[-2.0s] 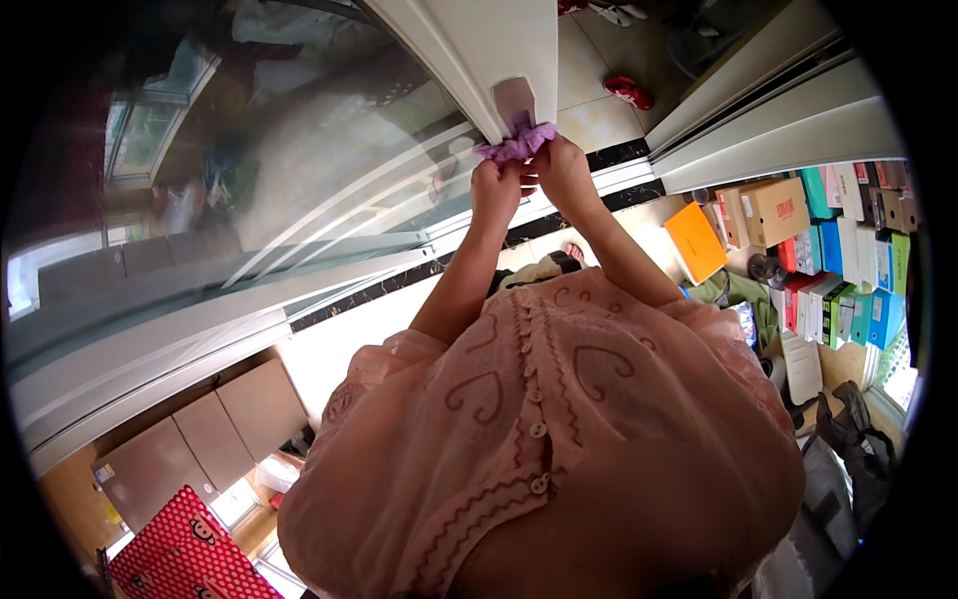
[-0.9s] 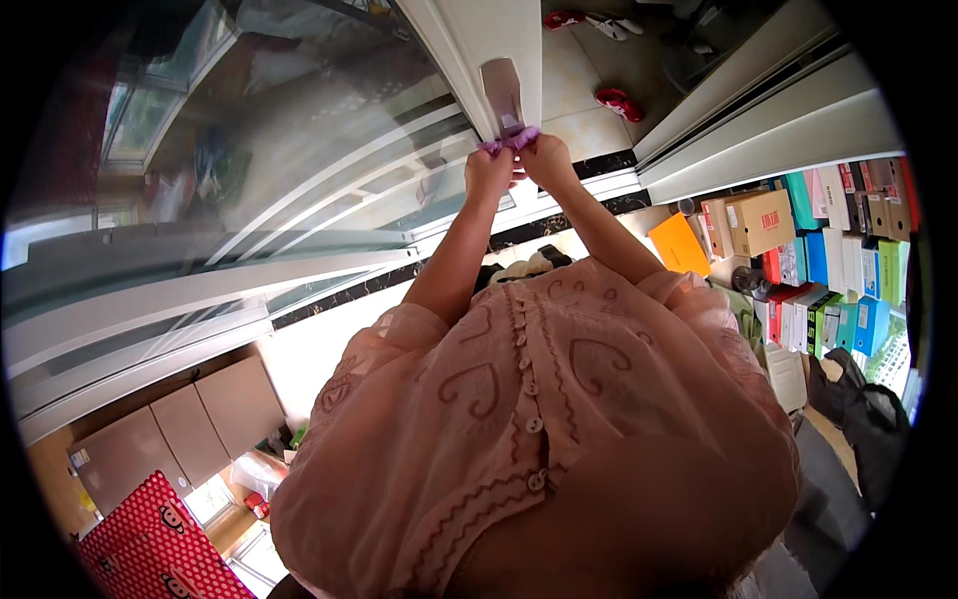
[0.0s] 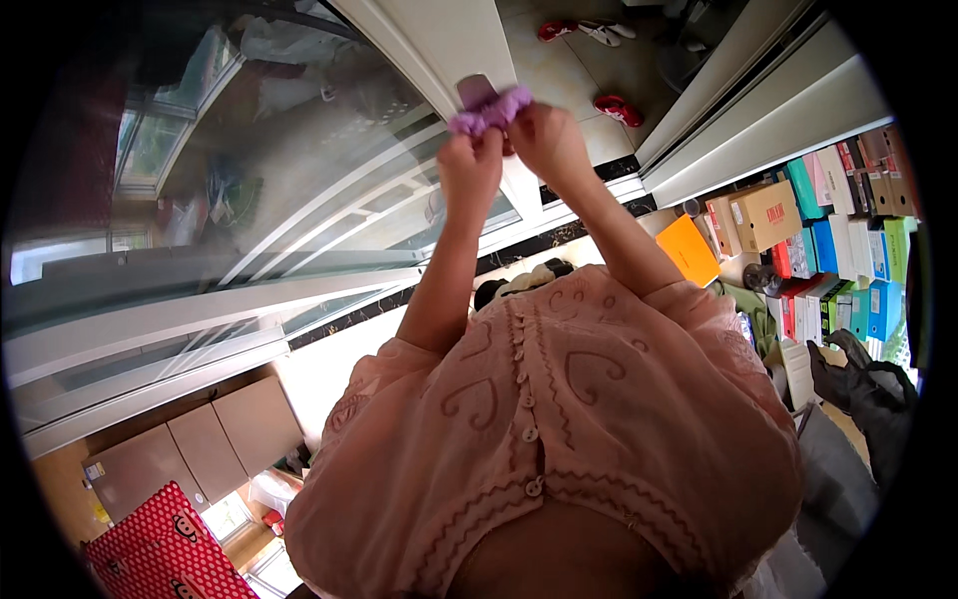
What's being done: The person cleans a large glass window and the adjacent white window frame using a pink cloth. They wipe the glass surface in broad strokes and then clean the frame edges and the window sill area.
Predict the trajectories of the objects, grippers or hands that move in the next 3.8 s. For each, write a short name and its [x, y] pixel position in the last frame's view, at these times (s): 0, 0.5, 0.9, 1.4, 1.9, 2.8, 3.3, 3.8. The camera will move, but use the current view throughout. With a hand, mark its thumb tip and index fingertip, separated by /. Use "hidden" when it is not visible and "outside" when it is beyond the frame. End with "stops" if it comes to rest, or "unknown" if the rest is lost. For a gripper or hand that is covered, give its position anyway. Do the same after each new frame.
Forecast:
pink-purple cleaning cloth: [491, 112] [501, 125] [464, 92] [477, 127] [469, 143] [448, 160] [447, 160] [407, 148]
left hand: [490, 126]/[497, 138] [502, 132]/[510, 146] [465, 114]/[476, 124] [475, 141]/[480, 153] [468, 155]/[472, 174] [448, 170]/[445, 184] [447, 170]/[444, 184] [406, 162]/[409, 174]
right hand: [506, 117]/[519, 125] [515, 131]/[527, 138] [485, 109]/[502, 113] [491, 138]/[497, 141] [480, 162]/[492, 167] [455, 172]/[466, 178] [456, 176]/[469, 180] [422, 162]/[436, 168]

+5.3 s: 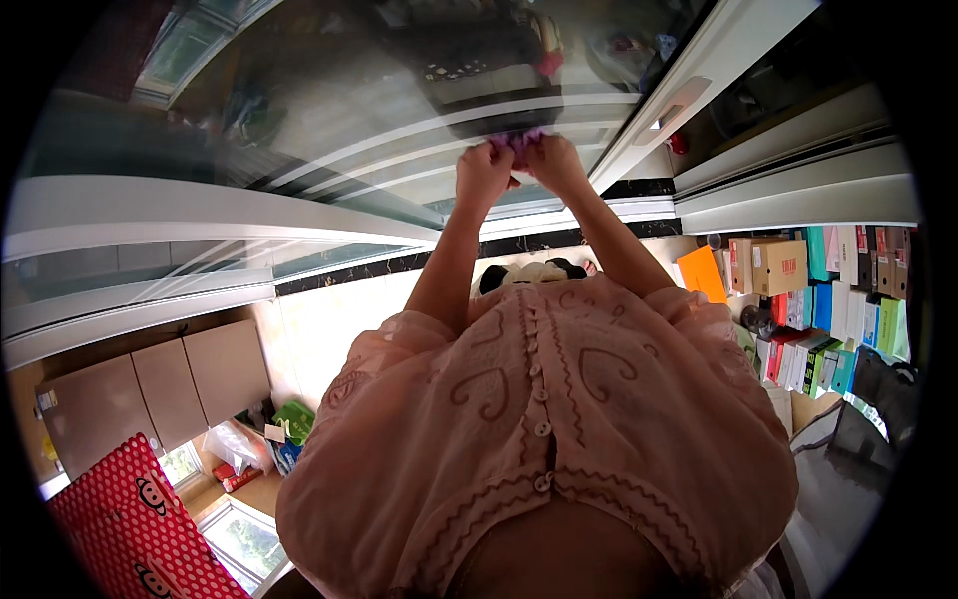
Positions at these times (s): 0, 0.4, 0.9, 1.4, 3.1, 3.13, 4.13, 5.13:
pink-purple cleaning cloth: [516, 141] [491, 120] [476, 125] [482, 155] [405, 127] [407, 122] [285, 87] [476, 95]
left hand: [506, 146]/[510, 163] [481, 130]/[485, 148] [468, 138]/[476, 153] [472, 159]/[476, 176] [425, 141]/[389, 137] [435, 139]/[391, 130] [367, 76]/[292, 80] [506, 123]/[480, 93]
right hand: [525, 143]/[527, 148] [501, 127]/[510, 141] [489, 135]/[498, 144] [479, 159]/[489, 167] [453, 113]/[451, 125] [452, 113]/[451, 126] [515, 62]/[507, 77] [605, 127]/[591, 136]

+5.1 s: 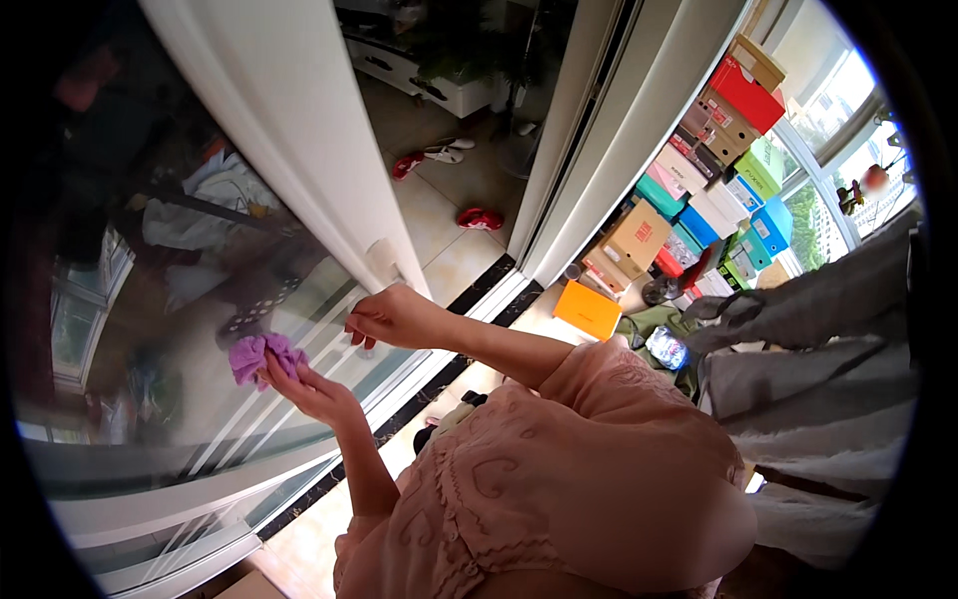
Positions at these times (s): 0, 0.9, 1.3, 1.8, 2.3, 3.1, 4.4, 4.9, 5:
pink-purple cleaning cloth: [263, 358] [473, 214] [483, 195] [496, 171] [509, 148] [669, 71] outside outside outside
white-framed sliding glass door: [232, 329] [232, 329] [223, 361] [209, 376] [225, 380] hidden hidden hidden hidden
left hand: [294, 365]/[266, 353] [419, 153]/[421, 150] [393, 167]/[395, 161] [358, 200]/[363, 190] [381, 199]/[392, 197] [659, 23]/outside [650, 13]/outside stops
right hand: [354, 322]/[355, 331] [487, 215]/[477, 203] [410, 284]/[401, 275] [381, 307]/[373, 303] [518, 148]/[504, 140] [661, 89]/[661, 64] outside [678, 5]/outside outside

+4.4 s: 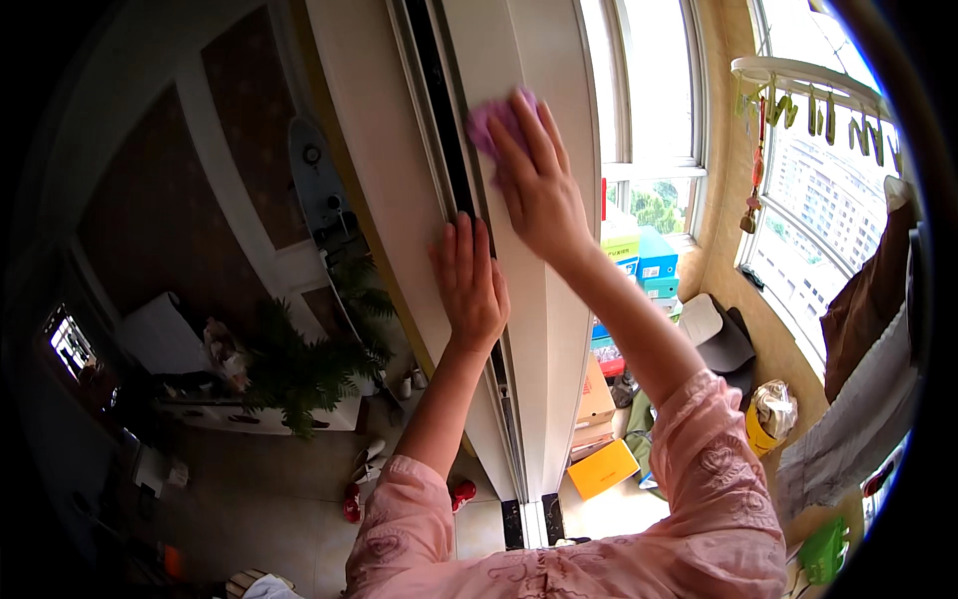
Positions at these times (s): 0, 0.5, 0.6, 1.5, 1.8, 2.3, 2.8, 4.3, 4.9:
pink-purple cleaning cloth: [498, 124] [508, 192] [496, 115] [496, 206] [495, 221] [530, 356] [522, 309] [505, 278] [502, 327]
left hand: [490, 262]/[478, 222] [493, 265]/[477, 228] [495, 263]/[483, 226] [468, 271]/[443, 237] [473, 269]/[447, 235] [481, 262]/[460, 226] [476, 263]/[453, 231] [484, 271]/[466, 231] [473, 267]/[464, 226]
right hand: [504, 174]/[492, 124] [516, 227]/[489, 189] [509, 158]/[486, 113] [512, 242]/[481, 211] [516, 226]/[493, 183] [534, 375]/[518, 360] [525, 333]/[509, 314] [508, 310]/[498, 278] [514, 355]/[495, 327]

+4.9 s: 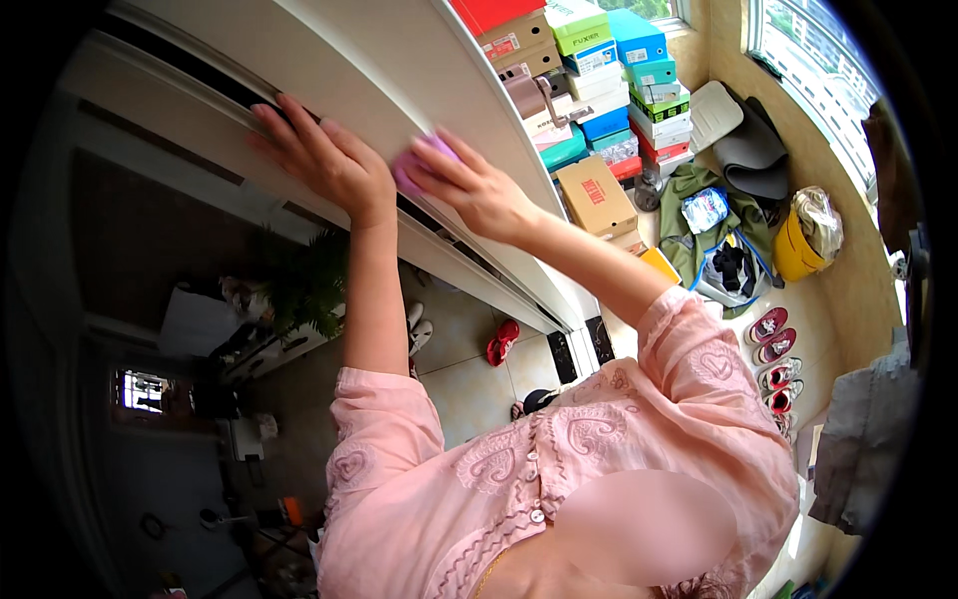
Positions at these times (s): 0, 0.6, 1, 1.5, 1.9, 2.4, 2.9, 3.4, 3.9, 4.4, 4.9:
pink-purple cleaning cloth: [424, 166] [470, 192] [489, 115] [468, 101] [531, 175] [509, 99] [516, 116] [516, 108] [512, 70] [497, 90] [500, 92]
left hand: [328, 123]/[288, 92] [375, 104]/[309, 69] [437, 68]/[407, 25] [431, 77]/[403, 31] [452, 61]/[433, 9] [470, 49]/[476, 45] [484, 29]/[488, 25] [486, 31]/[491, 29] [462, 16]/[457, 21] [468, 21]/[464, 18] [476, 23]/[470, 22]
right hand: [455, 191]/[409, 170] [497, 219]/[462, 197] [497, 141]/[491, 94] [489, 128]/[468, 74] [544, 179]/[527, 154] [523, 118]/[504, 99] [533, 138]/[512, 118] [529, 124]/[506, 104] [530, 73]/[503, 59] [500, 96]/[481, 102] [487, 78]/[483, 98]

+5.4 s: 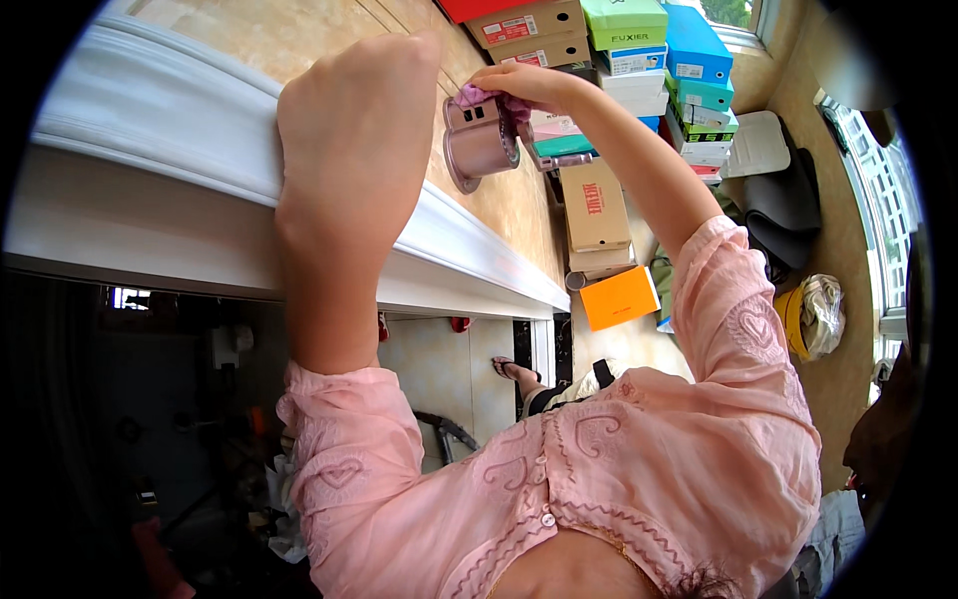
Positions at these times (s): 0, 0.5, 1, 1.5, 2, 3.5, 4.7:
pink-purple cleaning cloth: [493, 99] [489, 82] [488, 100] [475, 78] [479, 142] [521, 139] [487, 132]
left hand: [416, 67]/[416, 56] [411, 77]/[412, 68] [410, 81]/[416, 70] [421, 70]/[417, 64] [430, 61]/[416, 56] [441, 51]/[418, 46] [448, 190]/[438, 170]
right hand: [474, 84]/[465, 96] [484, 67]/[475, 79] [489, 84]/[476, 80] [477, 74]/[465, 64] [502, 181]/[464, 158] [533, 162]/[522, 128] [502, 156]/[475, 125]

